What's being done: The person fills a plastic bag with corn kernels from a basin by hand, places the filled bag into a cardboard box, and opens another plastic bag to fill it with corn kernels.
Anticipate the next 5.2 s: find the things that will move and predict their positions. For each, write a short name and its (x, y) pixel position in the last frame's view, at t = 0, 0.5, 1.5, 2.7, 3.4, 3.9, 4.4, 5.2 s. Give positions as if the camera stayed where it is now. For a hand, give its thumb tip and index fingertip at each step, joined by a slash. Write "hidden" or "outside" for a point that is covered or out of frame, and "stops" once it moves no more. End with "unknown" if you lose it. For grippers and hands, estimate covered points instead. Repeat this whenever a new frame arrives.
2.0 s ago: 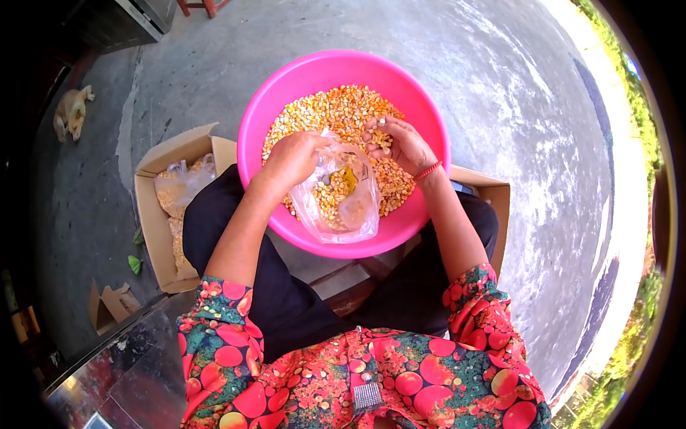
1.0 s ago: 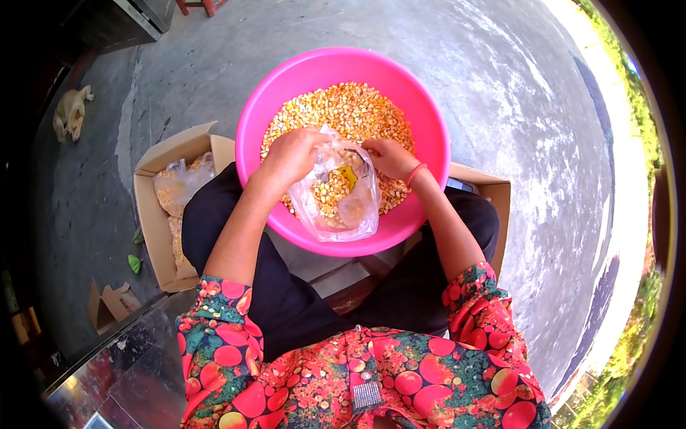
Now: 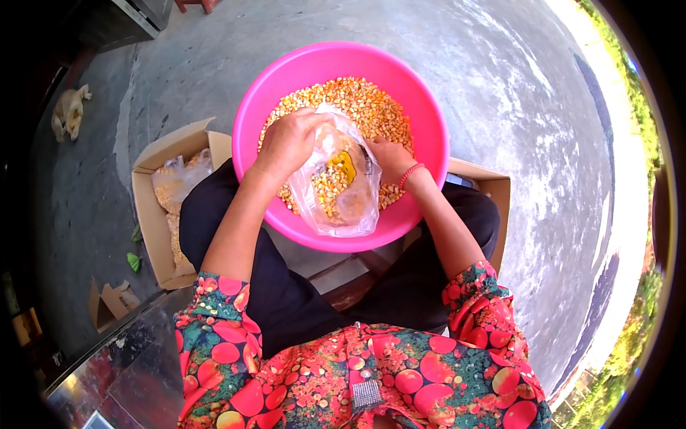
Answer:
right hand: (370, 160)/(365, 148) (383, 109)/(372, 110) (362, 152)/(357, 151) (360, 162)/(356, 152) (370, 128)/(367, 126) (372, 135)/(374, 134) (361, 170)/(361, 162) (349, 155)/(341, 146)

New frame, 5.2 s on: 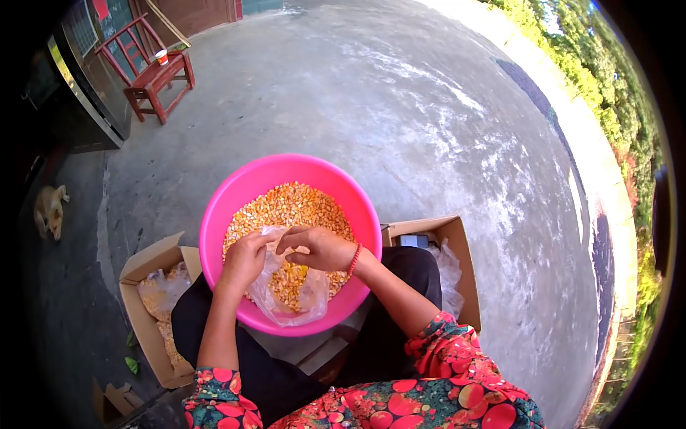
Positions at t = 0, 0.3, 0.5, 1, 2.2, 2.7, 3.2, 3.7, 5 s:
left hand: (263, 248)/(273, 237) (264, 246)/(276, 237) (263, 246)/(273, 238) (262, 247)/(271, 240) (262, 246)/(271, 241) (263, 248)/(271, 238) (259, 245)/(267, 237) (261, 244)/(270, 237) (255, 241)/(263, 228)
right hand: (289, 258)/(281, 252) (320, 234)/(322, 230) (306, 258)/(308, 253) (299, 220)/(295, 222) (309, 233)/(307, 232) (306, 235)/(300, 229) (312, 257)/(312, 255) (284, 258)/(275, 254) (285, 249)/(278, 249)

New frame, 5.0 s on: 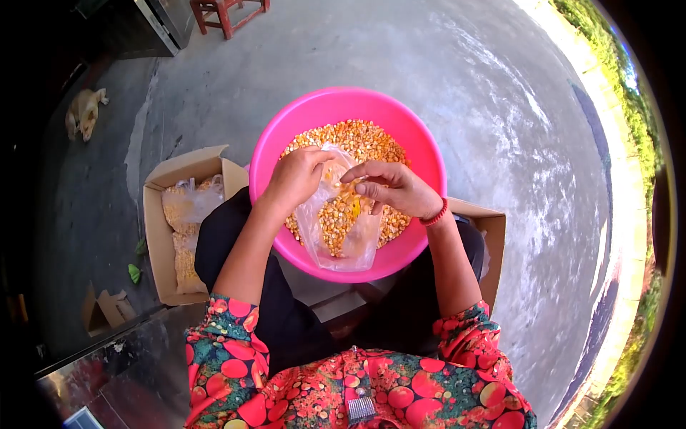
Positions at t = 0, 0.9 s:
left hand: (319, 168)/(332, 156) (320, 164)/(317, 136)
right hand: (361, 184)/(351, 181) (378, 186)/(379, 188)

